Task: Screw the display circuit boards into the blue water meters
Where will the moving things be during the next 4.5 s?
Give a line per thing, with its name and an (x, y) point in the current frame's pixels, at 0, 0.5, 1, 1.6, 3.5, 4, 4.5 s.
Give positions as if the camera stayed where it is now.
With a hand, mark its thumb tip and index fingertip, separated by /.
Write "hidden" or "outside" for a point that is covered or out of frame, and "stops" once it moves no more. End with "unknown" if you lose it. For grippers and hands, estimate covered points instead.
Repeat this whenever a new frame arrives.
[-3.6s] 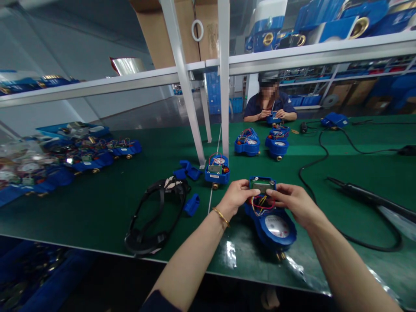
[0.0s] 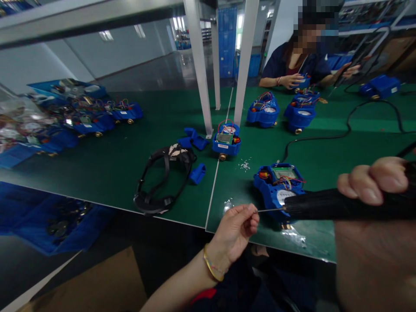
blue water meter: (280, 189) (280, 189) (282, 195) (283, 191) (286, 194) stops
black electric screwdriver: hidden (356, 199) (378, 151) (406, 91) hidden hidden hidden
left hand: (258, 206)/(255, 212) (251, 197)/(259, 211) (266, 173)/(250, 168) (268, 174)/(261, 165) (257, 161)/(256, 160) (239, 148)/(249, 150) (247, 188)/(247, 185)

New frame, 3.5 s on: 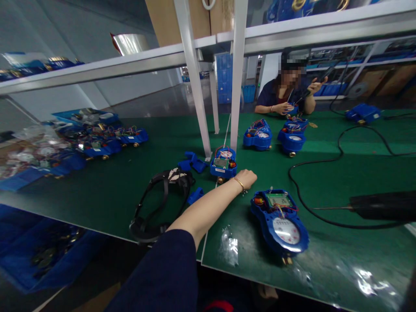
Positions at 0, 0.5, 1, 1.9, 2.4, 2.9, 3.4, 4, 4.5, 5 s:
black electric screwdriver: hidden hidden hidden (337, 179) (361, 117) (317, 125) (293, 130) (392, 129) (359, 163) (330, 193)
left hand: (256, 184)/(255, 183) (236, 174)/(245, 176) (244, 215)/(245, 212) (249, 214)/(253, 216) (263, 206)/(253, 204) (268, 207)/(262, 210) (271, 207)/(264, 207) (257, 203)/(254, 208) (233, 210)/(234, 203) (254, 220)/(250, 201)

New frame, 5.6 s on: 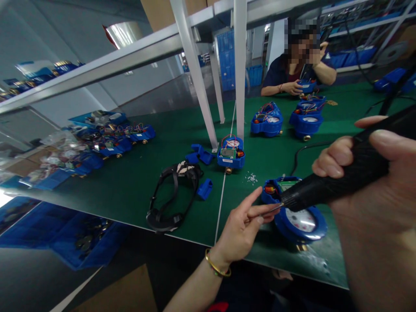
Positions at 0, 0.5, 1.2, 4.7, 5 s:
blue water meter: (296, 217) (296, 217) (296, 205) (275, 138) (275, 138)
black electric screwdriver: hidden hidden (414, 65) (361, 178) (361, 178)
left hand: (269, 217)/(261, 187) (274, 203)/(262, 179) (298, 227)/(303, 205) (227, 143)/(226, 147) (233, 147)/(230, 151)

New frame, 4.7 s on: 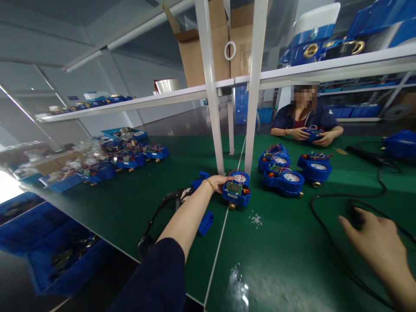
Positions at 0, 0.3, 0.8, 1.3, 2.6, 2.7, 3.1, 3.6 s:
blue water meter: (236, 189) (236, 192) (286, 285) (290, 284) (288, 294) stops
green display circuit board: (233, 187) (233, 187) (233, 187) hidden (284, 232) stops
left hand: (235, 177)/(235, 180) (241, 183)/(238, 186) (298, 273)/(296, 265) (257, 219)/(251, 237) (281, 238)/(284, 231) (278, 236)/(283, 234) (280, 235)/(282, 237) (235, 254)/(234, 257)

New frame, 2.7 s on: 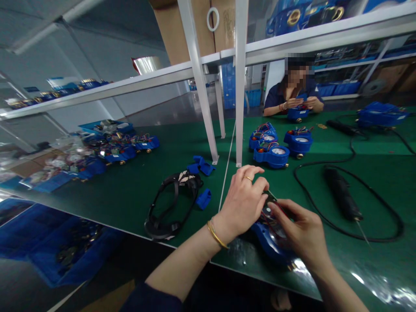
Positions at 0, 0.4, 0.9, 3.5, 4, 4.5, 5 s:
small blue plastic tray: (204, 199) (204, 199) (204, 199) (200, 200) (233, 192) (258, 194) (263, 189)
green display circuit board: (270, 197) (268, 199) (269, 198) hidden (280, 193) (277, 193) (274, 194)
left hand: (265, 195)/(269, 192) (266, 193)/(268, 195) (230, 212)/(230, 215) (206, 203)/(207, 209) (239, 196)/(236, 206) (266, 196)/(267, 198) (264, 193)/(266, 192)
right hand: (270, 207)/(269, 210) (272, 201)/(268, 205) (281, 197)/(278, 204) unknown

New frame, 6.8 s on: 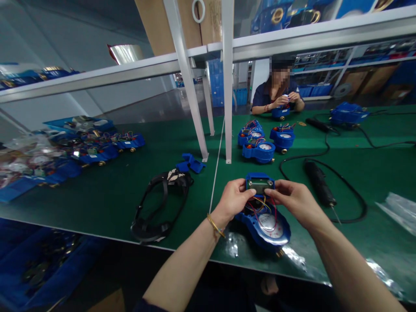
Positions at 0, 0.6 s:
small blue plastic tray: (259, 179) (262, 202)
green display circuit board: (259, 186) (269, 201)
left hand: (260, 191)/(259, 186) (253, 216)/(244, 199)
right hand: (263, 191)/(268, 191) (269, 194)/(272, 202)

